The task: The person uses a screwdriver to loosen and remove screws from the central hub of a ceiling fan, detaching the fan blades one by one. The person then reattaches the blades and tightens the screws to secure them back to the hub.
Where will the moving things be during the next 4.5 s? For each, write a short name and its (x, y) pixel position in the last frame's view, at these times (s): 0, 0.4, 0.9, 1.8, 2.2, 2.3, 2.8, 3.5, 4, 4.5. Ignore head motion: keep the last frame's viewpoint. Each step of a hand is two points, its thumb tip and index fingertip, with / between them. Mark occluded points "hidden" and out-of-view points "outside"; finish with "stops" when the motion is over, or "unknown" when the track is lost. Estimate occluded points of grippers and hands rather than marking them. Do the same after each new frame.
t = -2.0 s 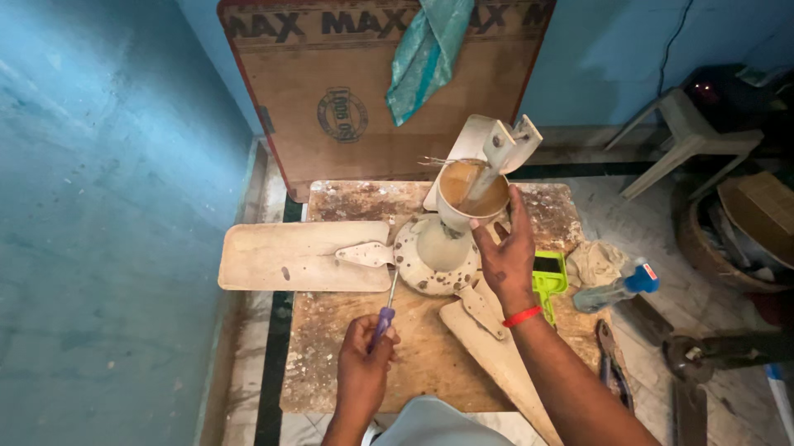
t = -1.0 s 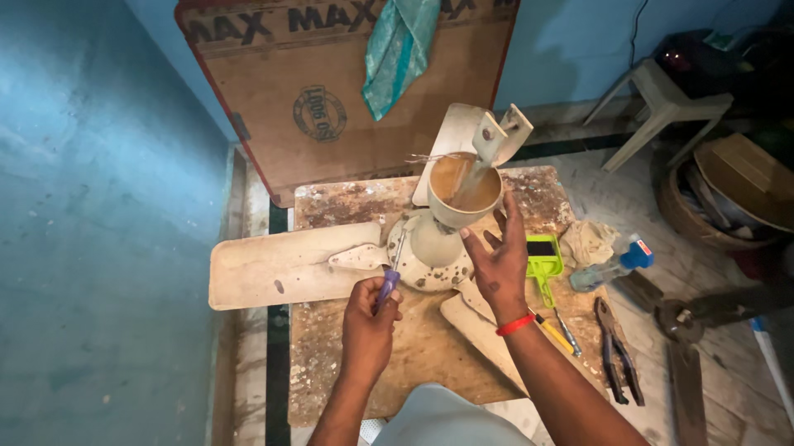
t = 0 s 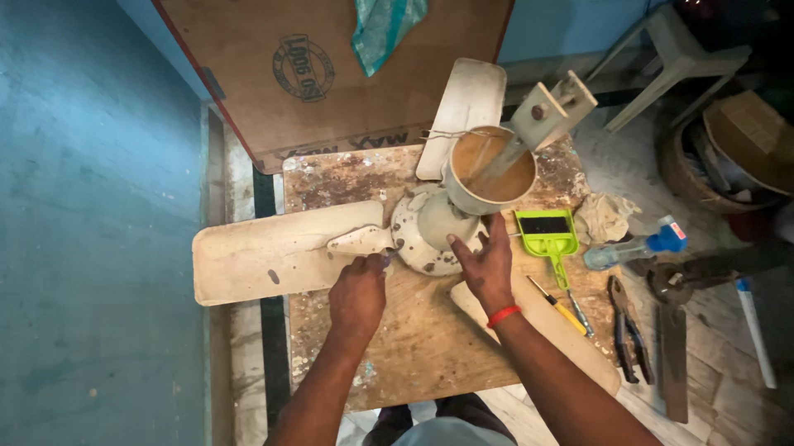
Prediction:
purple-handled screwdriver: (386, 259) (393, 246) (394, 225) hidden hidden hidden hidden hidden hidden hidden
left hand: (384, 277)/(379, 261) (383, 264)/(386, 256) (386, 247)/(391, 244) (400, 237)/(398, 240) (401, 235)/(400, 238) (396, 241)/(398, 243) (398, 236)/(396, 238) (404, 231)/(404, 218) (386, 218)/(385, 217) (393, 224)/(391, 220)
right hand: (450, 241)/(483, 202) (448, 216)/(477, 189) (441, 206)/(453, 194) (443, 205)/(448, 195) (446, 276)/(471, 241) (455, 283)/(471, 245) (473, 281)/(463, 244) stops

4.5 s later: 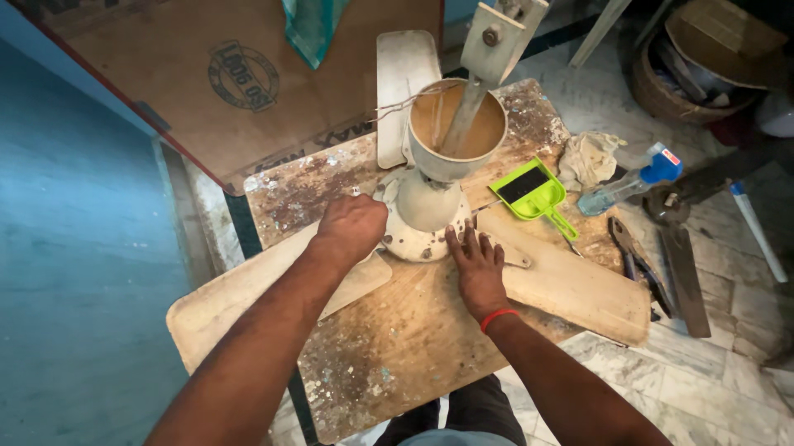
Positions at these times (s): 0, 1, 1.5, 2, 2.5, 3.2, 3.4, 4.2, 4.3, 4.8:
left hand: (373, 228)/(370, 225) (376, 227)/(386, 222) (372, 213)/(374, 212) (384, 232)/(374, 235) (371, 226)/(370, 227) (376, 234)/(378, 215) (379, 229)/(380, 223) (380, 210)/(375, 201) (378, 225)/(380, 209) (375, 233)/(373, 237)

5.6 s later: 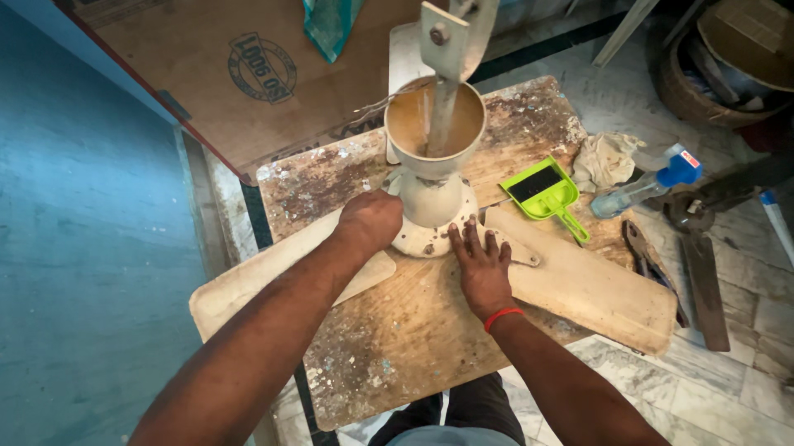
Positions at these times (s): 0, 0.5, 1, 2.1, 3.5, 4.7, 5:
left hand: (387, 216)/(390, 215) (377, 220)/(377, 219) (381, 219)/(383, 217) (385, 233)/(378, 218) (385, 221)/(386, 222) (350, 246)/(362, 238) (357, 239)/(367, 230)

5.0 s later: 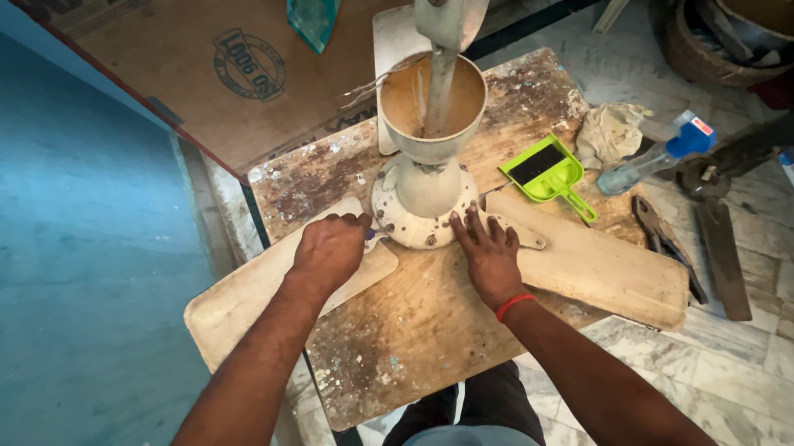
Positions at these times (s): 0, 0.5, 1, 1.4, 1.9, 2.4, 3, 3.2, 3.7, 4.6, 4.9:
left hand: (353, 235)/(364, 225) (372, 238)/(374, 239) (384, 229)/(384, 227) (396, 226)/(392, 227) (383, 221)/(381, 219) (382, 224)/(377, 215) (385, 216)/(387, 220) (395, 227)/(389, 226) (392, 245)/(382, 234) (357, 228)/(361, 228) (363, 226)/(365, 231)
right hand: (478, 251)/(455, 216) (476, 252)/(451, 217) (481, 269)/(455, 218) (483, 270)/(457, 216) (485, 271)/(459, 218) stops

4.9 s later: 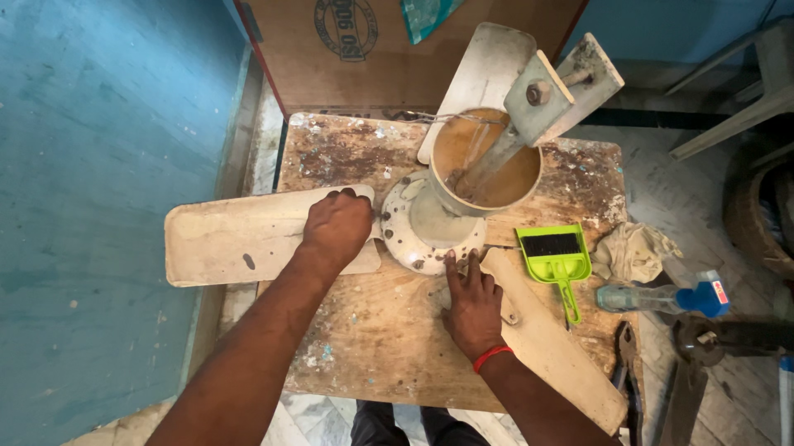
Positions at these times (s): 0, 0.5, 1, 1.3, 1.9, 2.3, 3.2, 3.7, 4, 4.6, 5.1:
left hand: (361, 217)/(361, 221) (385, 225)/(385, 221) (389, 195)/(390, 195) (367, 203)/(363, 199) (383, 216)/(378, 205) (383, 201)/(383, 203) (349, 219)/(348, 219) (345, 226)/(351, 220) (344, 225)/(359, 214) (348, 221)/(357, 214) (378, 225)/(378, 215)

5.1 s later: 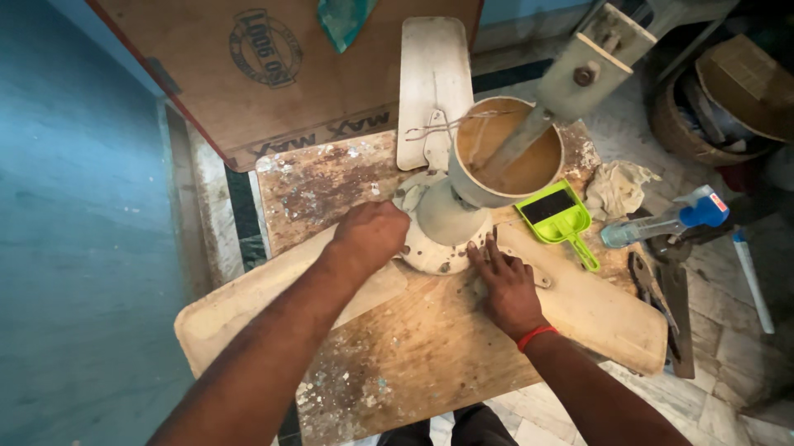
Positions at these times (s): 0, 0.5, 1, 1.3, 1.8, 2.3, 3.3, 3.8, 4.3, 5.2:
left hand: (397, 239)/(391, 229) (388, 218)/(388, 217) (389, 234)/(384, 228) (377, 216)/(378, 217) (398, 245)/(397, 246) (391, 229)/(386, 229) (392, 222)/(386, 222) (392, 229)/(384, 222) (387, 235)/(382, 235) (388, 213)/(380, 218)

